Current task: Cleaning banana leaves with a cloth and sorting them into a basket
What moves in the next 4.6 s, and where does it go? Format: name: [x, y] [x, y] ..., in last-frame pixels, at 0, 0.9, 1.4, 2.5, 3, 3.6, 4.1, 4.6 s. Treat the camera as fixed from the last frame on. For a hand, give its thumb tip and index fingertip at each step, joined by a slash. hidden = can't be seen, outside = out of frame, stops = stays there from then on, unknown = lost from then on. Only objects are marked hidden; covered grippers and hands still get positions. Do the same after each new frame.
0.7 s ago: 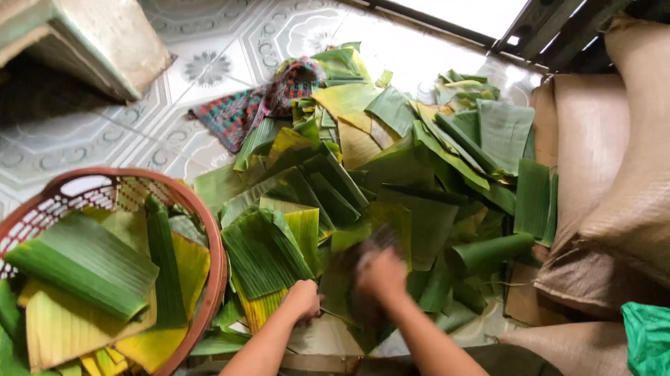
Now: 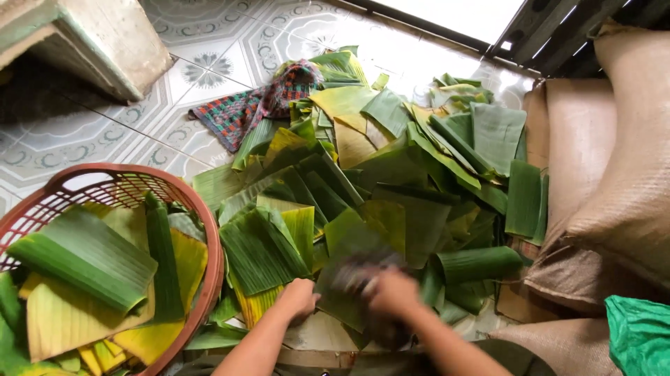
dark patterned wiping cloth: [375, 292] [424, 286] [420, 285] [341, 259] [431, 293] [430, 297] [429, 296] [350, 250]
square green banana leaf piece: [351, 266] [368, 261] [322, 265] [313, 288] [333, 279] [325, 220] [333, 275] [327, 285]
left hand: [321, 297]/[310, 301] [349, 231]/[342, 239] [321, 312]/[305, 325] [287, 303]/[287, 303] [307, 286]/[289, 286] [293, 235]/[301, 228] [307, 285]/[292, 252] [306, 290]/[287, 255]
right hand: [376, 305]/[368, 286] [418, 287]/[420, 261] [416, 287]/[420, 261] [324, 267]/[337, 258] [424, 295]/[426, 266] [423, 307]/[421, 267] [427, 284]/[431, 258] [322, 256]/[328, 244]

